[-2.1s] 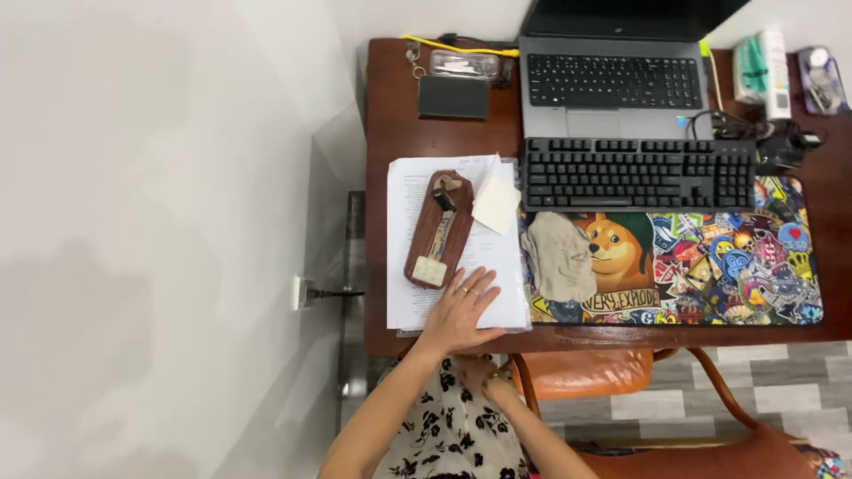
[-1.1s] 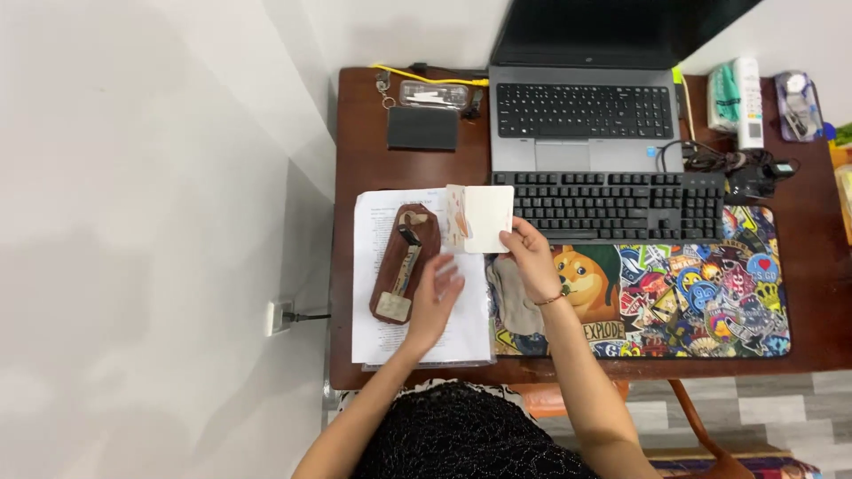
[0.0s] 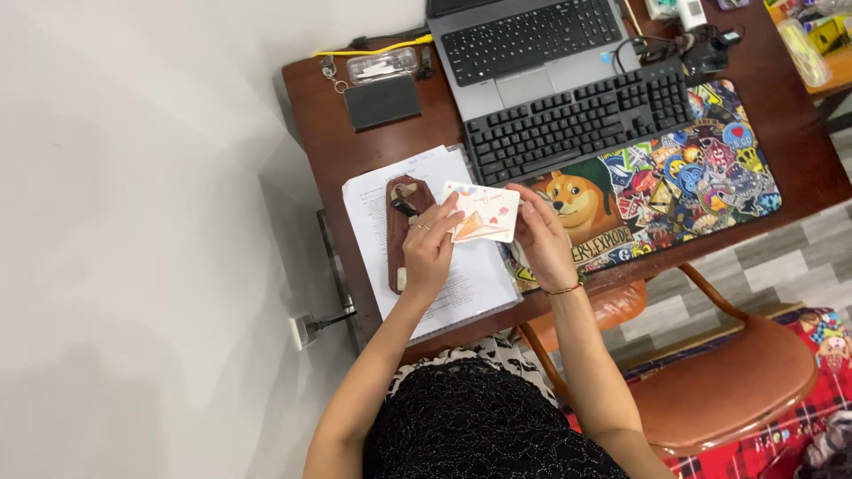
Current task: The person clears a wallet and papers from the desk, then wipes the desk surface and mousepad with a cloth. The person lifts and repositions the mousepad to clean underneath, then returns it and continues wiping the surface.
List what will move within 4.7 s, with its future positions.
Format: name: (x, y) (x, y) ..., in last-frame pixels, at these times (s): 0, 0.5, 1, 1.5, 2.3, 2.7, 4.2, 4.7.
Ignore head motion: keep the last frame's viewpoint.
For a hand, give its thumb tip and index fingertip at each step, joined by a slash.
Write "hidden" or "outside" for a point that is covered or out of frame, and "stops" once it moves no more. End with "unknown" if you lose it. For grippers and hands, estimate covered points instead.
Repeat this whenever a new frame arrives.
brown zippered pencil pouch: (406, 229) (406, 229) (412, 221) (405, 219) (407, 208) (426, 209) stops
small illustrated folding card: (482, 213) (485, 192) (472, 190) (473, 192) (492, 188) (500, 189) (476, 195) (472, 194)
left hand: (449, 225)/(465, 216) (447, 195)/(436, 172) (434, 245)/(400, 214) (398, 225)/(395, 220) (433, 219)/(390, 193) (488, 220)/(479, 209) (461, 215)/(447, 218) (448, 218)/(404, 196)
right hand: (525, 206)/(513, 185) (514, 200)/(516, 179) (495, 200)/(498, 196) (493, 202)/(496, 199) (512, 202)/(516, 196) (519, 204)/(522, 198) (496, 209)/(499, 197) (482, 214)/(479, 204)

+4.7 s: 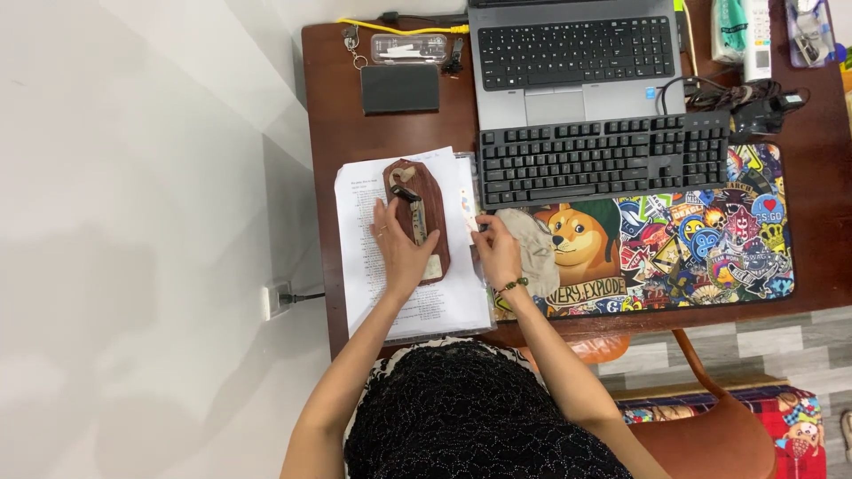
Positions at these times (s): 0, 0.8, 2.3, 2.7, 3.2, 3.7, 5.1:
brown zippered pencil pouch: (418, 221) (440, 223) (486, 234) (520, 240) (549, 225) (557, 207) (695, 123)
left hand: (438, 232)/(396, 199) (430, 213)/(408, 197) (479, 233)/(459, 211) (506, 241)/(499, 213) (537, 232)/(533, 204) (543, 210)/(552, 207) (685, 117)/(668, 128)
right hand: (474, 234)/(475, 223) (448, 238)/(447, 226) (698, 351)/(716, 341) (756, 445)/(795, 476) (795, 437)/(832, 464) (787, 437)/(829, 449) (836, 63)/(841, 58)

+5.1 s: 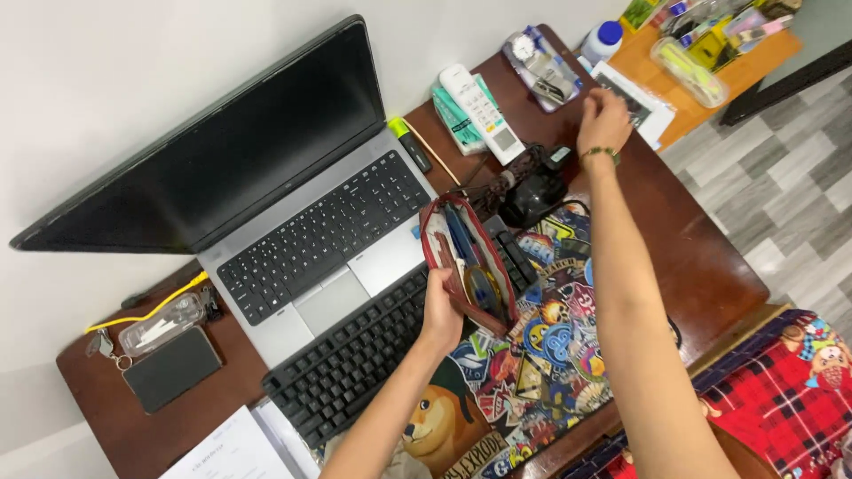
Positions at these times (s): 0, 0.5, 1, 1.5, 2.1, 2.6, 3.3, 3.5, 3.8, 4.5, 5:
brown zippered pencil pouch: (470, 262) (470, 265) (456, 267) (444, 306) (409, 352) (424, 342) (458, 334) (450, 358) (447, 351) (523, 66) (498, 81)
blue pen: hidden (573, 73) (489, 213) (433, 333) hidden hidden hidden hidden hidden hidden hidden
left hand: (452, 269)/(451, 272) (449, 277)/(458, 283) (439, 285)/(454, 275) (435, 314)/(448, 303) (403, 353)/(380, 315) (436, 378)/(365, 319) (430, 370)/(403, 323) (433, 354)/(393, 324) (445, 355)/(397, 318) (460, 337)/(446, 288) (461, 336)/(448, 289)
right hand: (588, 100)/(589, 92) (581, 81)/(584, 83) (542, 248)/(542, 258) (472, 376)/(475, 355) (464, 399)/(439, 382) (434, 410)/(438, 361) (502, 356)/(486, 342) (480, 371)/(472, 354) (466, 366)/(460, 340) (550, 79)/(540, 62) (504, 92)/(509, 89)

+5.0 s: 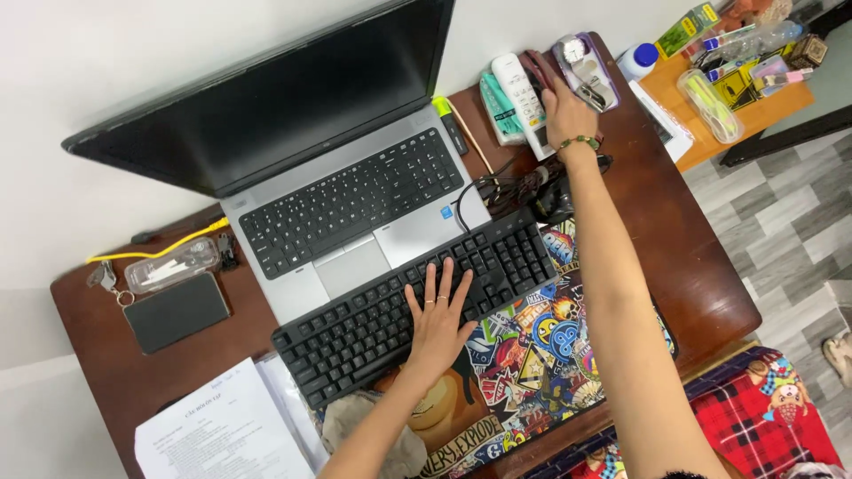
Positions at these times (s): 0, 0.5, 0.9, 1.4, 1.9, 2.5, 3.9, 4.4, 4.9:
brown zippered pencil pouch: (543, 80) (562, 110) stops
stack of printed papers: (224, 428) (224, 428) (224, 428) (255, 470) (256, 476) outside outside outside (647, 334)
left hand: (472, 321)/(469, 272) (440, 379)/(428, 336) outside outside outside outside outside outside (420, 463)/(421, 424)
right hand: (549, 90)/(552, 89) (513, 191)/(510, 162) (356, 446)/(340, 423) outside/(298, 434) outside/(300, 434) outside/(286, 443) outside outside/(353, 444) (675, 381)/(693, 352)

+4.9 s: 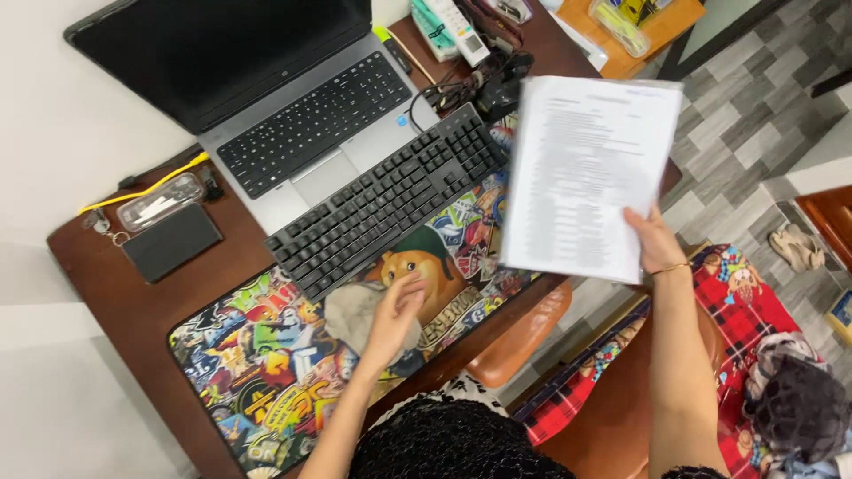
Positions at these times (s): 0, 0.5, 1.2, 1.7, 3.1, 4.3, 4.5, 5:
stack of printed papers: (590, 178) (597, 158) (603, 142) (617, 151) (598, 164) stops
gray cleaning cloth: (365, 321) (365, 321) (365, 321) (366, 313) (319, 336) (197, 370) (167, 346) (159, 321)
left hand: (421, 295)/(417, 272) (420, 295)/(418, 277) (407, 303)/(406, 290) (404, 304)/(404, 293) (335, 352)/(314, 322) (222, 382)/(183, 363) (187, 360)/(149, 338) (174, 344)/(136, 323)
right hand: (618, 209)/(629, 185) (632, 172)/(634, 168) (653, 140)/(650, 129) (658, 145)/(655, 134) (315, 395)/(297, 348) (192, 439)/(162, 392) (148, 413)/(117, 367) (135, 362)/(124, 329)

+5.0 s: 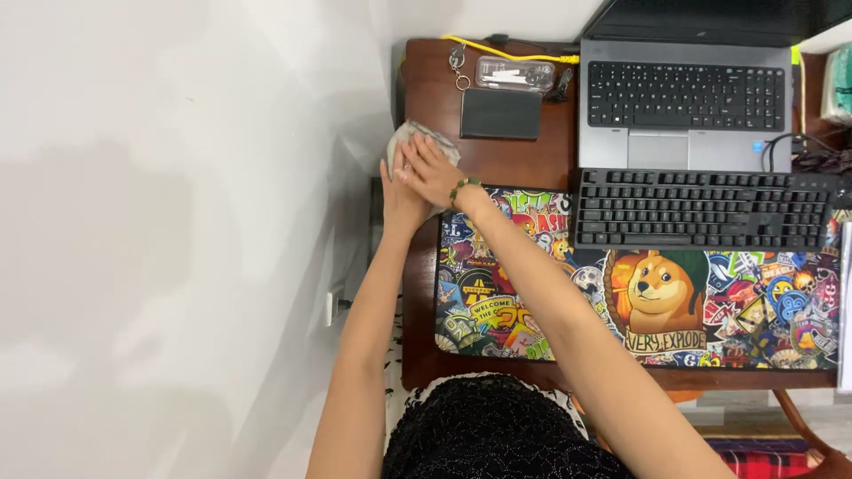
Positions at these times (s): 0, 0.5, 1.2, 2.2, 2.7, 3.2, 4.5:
gray cleaning cloth: (423, 160) (417, 234) (431, 359) (511, 392) (512, 394) (568, 388) (600, 364)
colorful sticker-print mousepad: (650, 279) (650, 279) (650, 279) (650, 279) (660, 279) (669, 286) (675, 286)
left hand: (438, 189)/(428, 151) (438, 269)/(424, 228) (447, 375)/(428, 344) (541, 382)/(544, 347) (536, 371)/(547, 348) (598, 352)/(589, 338) (606, 258)/(602, 256)
right hand: (396, 180)/(399, 147) (395, 276)/(395, 224) (420, 420)/(406, 362) (501, 430)/(493, 398) (489, 433)/(482, 399) (527, 410)/(530, 378) (564, 363)/(574, 337)

